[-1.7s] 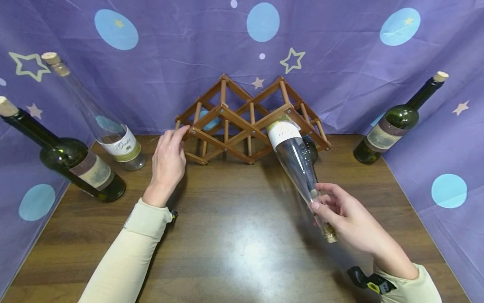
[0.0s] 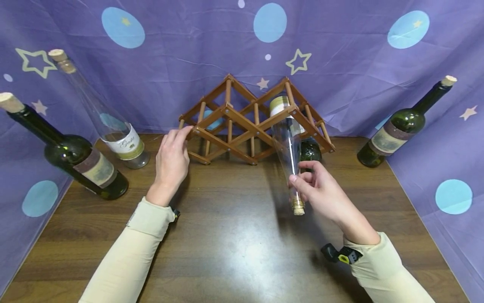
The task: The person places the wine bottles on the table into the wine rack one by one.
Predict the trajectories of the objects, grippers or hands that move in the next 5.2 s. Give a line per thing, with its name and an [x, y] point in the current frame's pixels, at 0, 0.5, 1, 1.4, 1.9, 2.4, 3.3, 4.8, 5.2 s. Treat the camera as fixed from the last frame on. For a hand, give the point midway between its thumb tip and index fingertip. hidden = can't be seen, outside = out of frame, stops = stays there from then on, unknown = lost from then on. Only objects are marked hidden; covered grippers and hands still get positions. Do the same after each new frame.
clear wine bottle with white label: [288, 145] [288, 140] stops
right hand: [289, 170] [288, 165] [287, 159] [286, 157] [286, 156] [292, 155] [333, 139] [392, 137] [387, 138]

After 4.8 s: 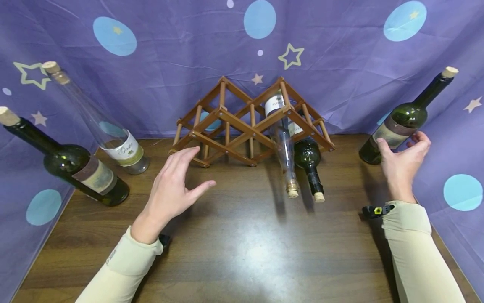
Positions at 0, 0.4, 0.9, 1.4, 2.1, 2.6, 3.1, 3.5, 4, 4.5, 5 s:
dark green wine bottle: [402, 123] [402, 123] [401, 124] [400, 120] [394, 109] [380, 106] [364, 112] [344, 119] [316, 132] [298, 145] [284, 158]
left hand: [202, 165] [206, 173] [206, 174] [201, 171] [195, 163] [194, 157] [195, 153] [199, 152] [205, 152] [222, 157] [238, 165]
right hand: [393, 133] [388, 134] [385, 136] [385, 133] [381, 123] [374, 121] [368, 123] [356, 127] [331, 136] [318, 145] [304, 155]

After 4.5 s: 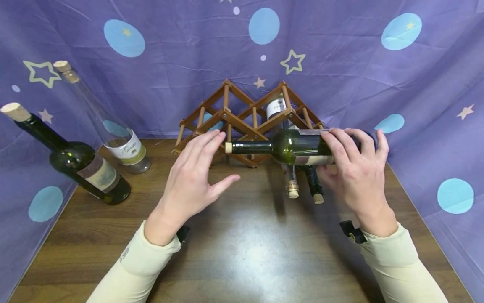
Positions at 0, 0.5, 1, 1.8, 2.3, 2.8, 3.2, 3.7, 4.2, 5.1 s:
dark green wine bottle: [299, 146] [286, 158] [279, 164] [270, 163] [263, 161] [251, 161] [243, 166] [238, 175] [233, 182] [234, 187]
left hand: [227, 157] [241, 164] [242, 169] [232, 171] [225, 172] [214, 178] [207, 185] [206, 200] [204, 213] [213, 221]
right hand: [319, 147] [305, 156] [298, 162] [300, 159] [318, 146] [328, 135] [321, 141] stops

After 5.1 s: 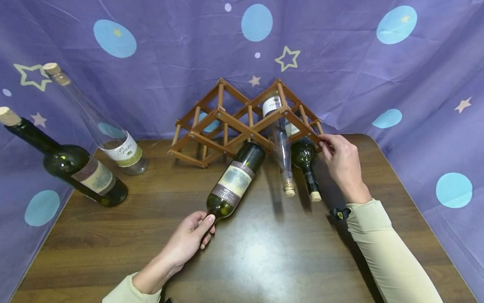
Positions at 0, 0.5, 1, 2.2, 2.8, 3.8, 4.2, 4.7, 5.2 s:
dark green wine bottle: [231, 187] [236, 183] [241, 181] [250, 166] [250, 157] [249, 148] stops
left hand: [209, 221] [219, 218] [230, 216] [248, 203] [250, 190] [250, 174] [249, 173] [249, 173] [242, 171]

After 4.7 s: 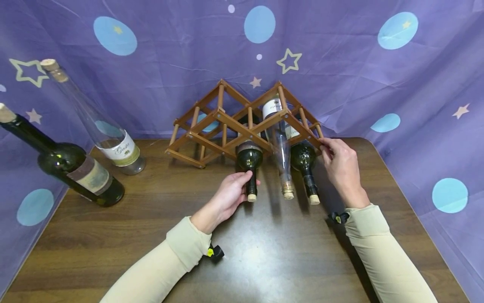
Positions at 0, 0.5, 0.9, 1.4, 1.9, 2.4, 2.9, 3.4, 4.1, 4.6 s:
left hand: [248, 175] [242, 172] [232, 169] [217, 166] [199, 166] [179, 167] [143, 166] [104, 168] [67, 169] [67, 164]
right hand: [316, 142] [315, 142] [316, 142] [315, 143] [314, 149] [317, 155] [319, 160] stops

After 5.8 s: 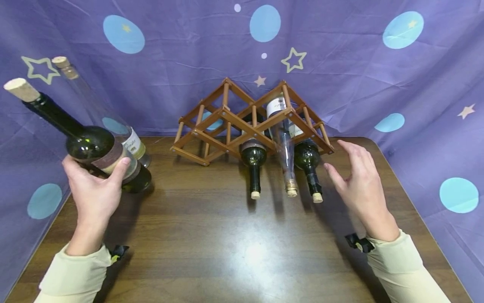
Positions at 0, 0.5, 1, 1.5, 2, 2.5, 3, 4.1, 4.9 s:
dark green wine bottle: [99, 151] [121, 138] [144, 125] [176, 120] [200, 123] [225, 135] [234, 138] [257, 136] [255, 149]
left hand: [100, 151] [123, 140] [149, 127] [180, 123] [206, 126] [231, 136] [239, 139] [193, 129] [206, 147]
right hand: [327, 153] [324, 144] [311, 139] [287, 142] [264, 150] [258, 153] [267, 150] [297, 140] [294, 144]

